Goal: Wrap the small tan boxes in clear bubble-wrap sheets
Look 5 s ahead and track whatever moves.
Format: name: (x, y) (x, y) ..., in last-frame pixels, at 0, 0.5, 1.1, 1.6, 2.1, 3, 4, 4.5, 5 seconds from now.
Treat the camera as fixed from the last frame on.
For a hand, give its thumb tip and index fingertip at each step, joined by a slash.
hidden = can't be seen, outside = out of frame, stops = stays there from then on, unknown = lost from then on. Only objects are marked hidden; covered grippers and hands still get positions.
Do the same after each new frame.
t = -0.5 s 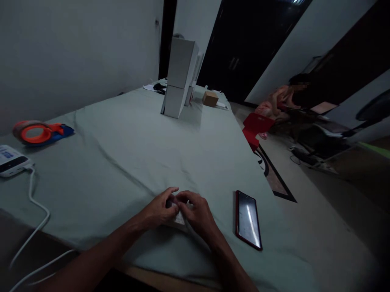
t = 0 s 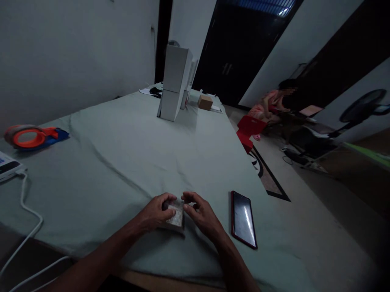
left hand: (174, 211)/(178, 200) (173, 213)/(177, 194) (175, 210)/(175, 208) (177, 209)/(175, 207) (177, 209)/(174, 207) (167, 217)/(175, 211) (161, 218)/(168, 209) (163, 221)/(171, 212) (164, 224)/(171, 217)
right hand: (185, 206)/(182, 195) (180, 202)/(178, 195) (178, 205)/(174, 203) (180, 211)/(176, 200) (180, 208)/(177, 206) (178, 226)/(173, 211) (192, 223)/(185, 216) (186, 215)/(182, 205) (178, 222)/(168, 211)

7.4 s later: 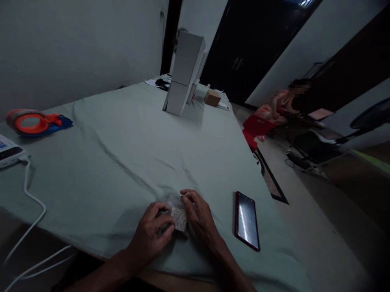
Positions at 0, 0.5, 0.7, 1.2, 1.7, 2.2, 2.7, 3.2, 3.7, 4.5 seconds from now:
small tan box: (178, 219) (180, 223) (184, 220) (186, 214) (187, 212) (187, 212) (187, 212) (187, 212) (187, 212) (189, 206)
clear bubble-wrap sheet: (177, 214) (177, 216) (181, 212) (183, 198) (181, 207) (179, 207) (184, 200) (185, 201) (184, 195) (185, 195)
left hand: (169, 224)/(174, 224) (174, 231)/(169, 194) (176, 227)/(176, 189) (178, 197)/(173, 176) (185, 186)/(186, 186) (185, 180)/(182, 183) (175, 174)/(170, 170) (178, 184)/(176, 186) (169, 172)/(165, 173) (176, 202)/(178, 175)
right hand: (187, 197)/(181, 199) (189, 203)/(184, 205) (196, 197)/(191, 202) (199, 175)/(196, 182) (207, 174)/(205, 175) (189, 186)/(190, 188) (204, 184)/(199, 188) (206, 183)/(198, 185) (211, 181)/(207, 185) (203, 195)/(193, 200)

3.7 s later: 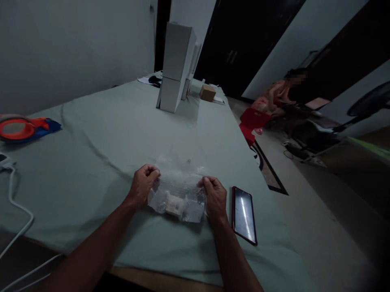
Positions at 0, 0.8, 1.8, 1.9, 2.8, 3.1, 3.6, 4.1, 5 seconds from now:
small tan box: (175, 206) (177, 205) (177, 203) (181, 204) (216, 198) stops
clear bubble-wrap sheet: (178, 193) (177, 193) (168, 193) (170, 198) (172, 199) (173, 202) (170, 200) stops
left hand: (160, 171)/(157, 172) (168, 202)/(169, 173) (168, 238)/(175, 193) (169, 244)/(175, 195) (169, 253)/(181, 210) (161, 250)/(175, 209) (182, 246)/(185, 211) (181, 249)/(186, 211) (179, 249)/(184, 212)
right hand: (205, 177)/(201, 182) (195, 192)/(186, 198) (178, 212)/(175, 195) (182, 211)/(181, 195) (186, 213)/(180, 206) (190, 225)/(185, 205) (193, 224)/(192, 205) (193, 222)/(192, 205) (195, 217)/(191, 210)

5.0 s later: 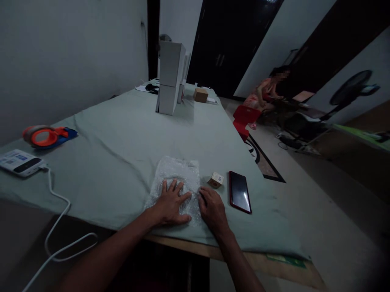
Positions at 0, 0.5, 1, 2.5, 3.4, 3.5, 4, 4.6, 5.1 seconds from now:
small tan box: (216, 181) (216, 181) (214, 181) (178, 189) (179, 190) (179, 190) (179, 190) (182, 187) (181, 188)
clear bubble-wrap sheet: (177, 187) (177, 187) (177, 187) (177, 187) (177, 187) (177, 187) (177, 187) (181, 178) (180, 177)
left hand: (190, 221)/(191, 194) (189, 221)/(190, 194) (189, 223)/(190, 195) (171, 215)/(173, 183) (169, 214)/(173, 184) (165, 212)/(170, 184) (163, 207)/(170, 191) (175, 191)/(176, 190) (176, 188)/(175, 189)
right hand: (201, 196)/(197, 192) (201, 197)/(197, 193) (215, 183)/(217, 175) (180, 195)/(180, 184) (183, 199)/(180, 182) (185, 200)/(184, 181) (188, 212)/(188, 190) (192, 195)/(190, 194) (188, 191)/(190, 192)

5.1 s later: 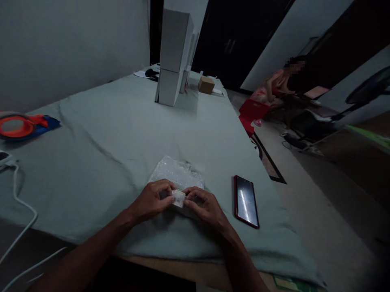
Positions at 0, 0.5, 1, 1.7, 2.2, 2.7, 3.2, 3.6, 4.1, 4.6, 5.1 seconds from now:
small tan box: (178, 198) (178, 203) (178, 203) (173, 200) (168, 200) (164, 200) (166, 201) (167, 202) (170, 203) (176, 205) (182, 211)
clear bubble-wrap sheet: (177, 182) (179, 187) (179, 187) (172, 182) (172, 181) (174, 182) (177, 183) (177, 182) (180, 184) (185, 193) (184, 193)
left hand: (172, 198)/(171, 200) (174, 197)/(170, 202) (173, 198)/(176, 191) (174, 197)/(178, 190) (161, 191)/(163, 183) (156, 192)/(150, 181) (157, 193)/(155, 194) (170, 190)/(166, 191) (169, 199)/(175, 197) (175, 208)/(183, 203) (175, 214)/(186, 211)
right hand: (186, 201)/(188, 204) (187, 201)/(188, 204) (189, 200)/(192, 202) (181, 209)/(176, 204) (175, 211)/(170, 200) (179, 206)/(170, 200) (179, 206)/(170, 200) (181, 208)/(172, 204) (186, 218)/(174, 211) (205, 211)/(207, 198) (194, 205)/(202, 187)

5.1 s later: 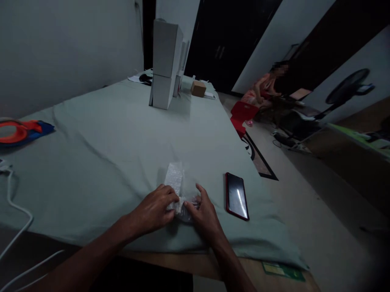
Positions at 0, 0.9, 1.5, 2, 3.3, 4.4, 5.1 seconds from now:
clear bubble-wrap sheet: (179, 191) (179, 188) (176, 184) (176, 186) stops
left hand: (170, 209)/(180, 206) (172, 208)/(182, 207) (168, 207)/(180, 181) (172, 200)/(179, 197) (170, 204)/(183, 179) (170, 209)/(179, 184) (172, 209)/(180, 182)
right hand: (188, 201)/(195, 184) (183, 194)/(186, 184) (177, 212)/(182, 188) (183, 209)/(182, 186) (180, 201)/(180, 189) (187, 204)/(188, 183) (184, 200)/(181, 182)

